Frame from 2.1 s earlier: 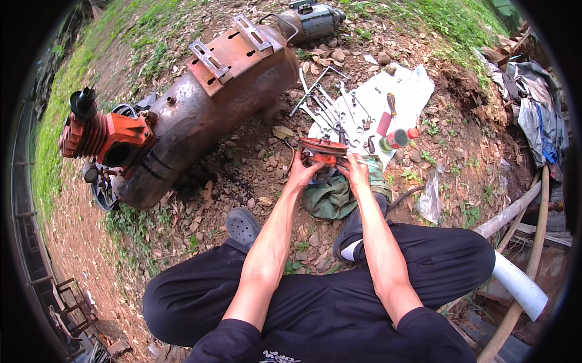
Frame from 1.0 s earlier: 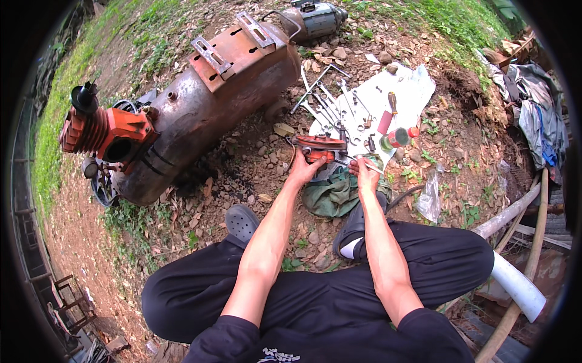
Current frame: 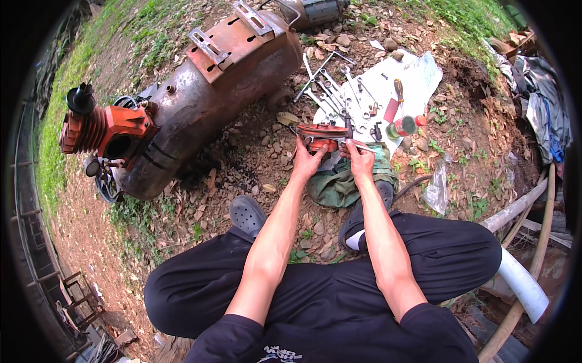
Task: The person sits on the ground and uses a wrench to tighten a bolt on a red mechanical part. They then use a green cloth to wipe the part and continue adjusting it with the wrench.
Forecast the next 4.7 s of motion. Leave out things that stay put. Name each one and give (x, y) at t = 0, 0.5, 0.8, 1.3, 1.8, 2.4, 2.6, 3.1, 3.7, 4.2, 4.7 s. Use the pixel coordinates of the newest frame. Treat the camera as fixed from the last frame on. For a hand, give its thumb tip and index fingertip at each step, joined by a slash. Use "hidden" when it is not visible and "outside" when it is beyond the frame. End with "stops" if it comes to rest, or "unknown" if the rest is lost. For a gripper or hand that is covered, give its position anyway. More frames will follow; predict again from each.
red pulley assembly: (322, 136) (321, 135) (318, 135) (320, 135) (315, 135) (312, 135) (312, 136) (304, 137) (306, 136) (321, 135) (321, 135)
small silver wrench: (360, 146) (357, 144) (347, 148) (356, 143) (354, 143) (349, 139) (358, 148) (347, 137) (340, 139) (366, 143) (354, 144)
left hand: (329, 145)/(306, 134) (323, 145)/(306, 134) (323, 145)/(307, 133) (321, 144)/(296, 130) (330, 149)/(301, 138) (327, 149)/(303, 142) (326, 148)/(308, 144) (319, 148)/(301, 139) (321, 149)/(301, 140) (332, 151)/(313, 140) (330, 152)/(315, 142)
right hand: (349, 140)/(349, 139) (342, 138)/(341, 138) (331, 143)/(337, 143) (337, 140)/(342, 141) (336, 137)/(339, 140) (330, 137)/(334, 138) (342, 143)/(346, 144) (325, 138)/(326, 136) (323, 140)/(325, 138) (349, 139)/(349, 138) (342, 141)/(343, 138)

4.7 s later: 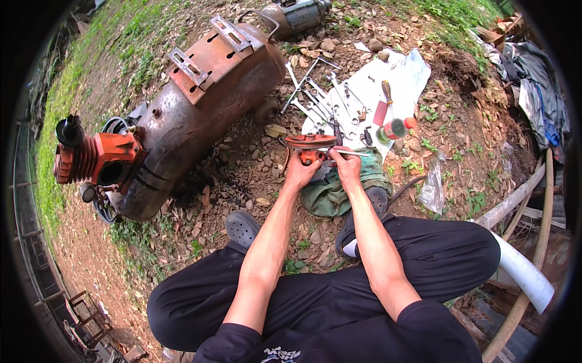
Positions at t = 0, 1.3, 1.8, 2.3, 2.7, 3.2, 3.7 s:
small silver wrench: (344, 152) (350, 151) (355, 154) (362, 154) (353, 152) (355, 153) (360, 151)
right hand: (332, 150)/(332, 147) (335, 145)/(333, 145) (338, 147)/(332, 148) (347, 148)/(342, 148) (342, 145)/(334, 146) (341, 150)/(340, 150) (350, 145)/(346, 143)

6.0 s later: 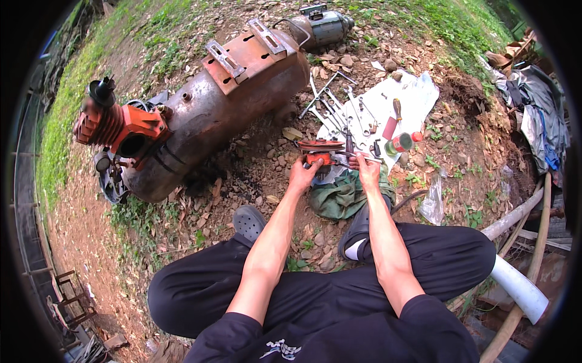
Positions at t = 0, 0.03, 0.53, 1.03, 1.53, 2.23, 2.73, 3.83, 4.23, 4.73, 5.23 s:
small silver wrench: (364, 158) (365, 158) (358, 156) (358, 158) (361, 159) (360, 158) (352, 153) (349, 155) (351, 157) (352, 156) (363, 159)
left hand: (321, 161)/(307, 156) (322, 160)/(308, 156) (320, 162)/(305, 157) (319, 162)/(306, 158) (316, 159)/(308, 157) (333, 167)/(302, 158) stops
right hand: (355, 152)/(351, 152) (358, 153)/(353, 152) (349, 152)/(344, 152) (351, 153)/(346, 153) (355, 153)/(348, 151) (352, 153)/(345, 152) (342, 151)/(338, 150) (341, 152)/(336, 152) (339, 152)/(336, 153) (340, 152)/(340, 155) (350, 153)/(346, 155)

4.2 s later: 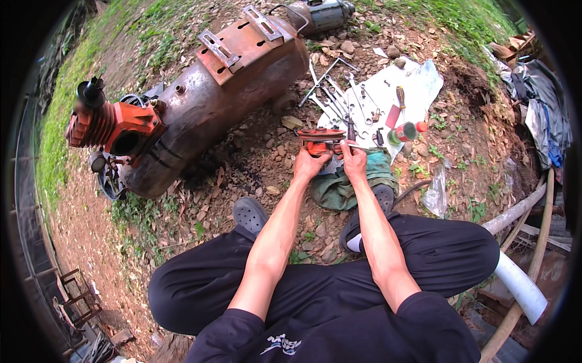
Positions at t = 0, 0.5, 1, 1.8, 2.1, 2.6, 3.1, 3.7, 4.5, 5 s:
small silver wrench: (355, 146) (356, 146) (367, 148) (365, 148) (377, 150) (376, 143) stops
right hand: (342, 141)/(339, 141) (343, 141)/(343, 144) (354, 142)/(349, 144) (356, 143)/(352, 142) (373, 144)/(366, 146) (384, 146)/(370, 147) (348, 155)/(350, 159) (334, 147)/(336, 146) (327, 150)/(334, 150) (334, 148)/(337, 142)

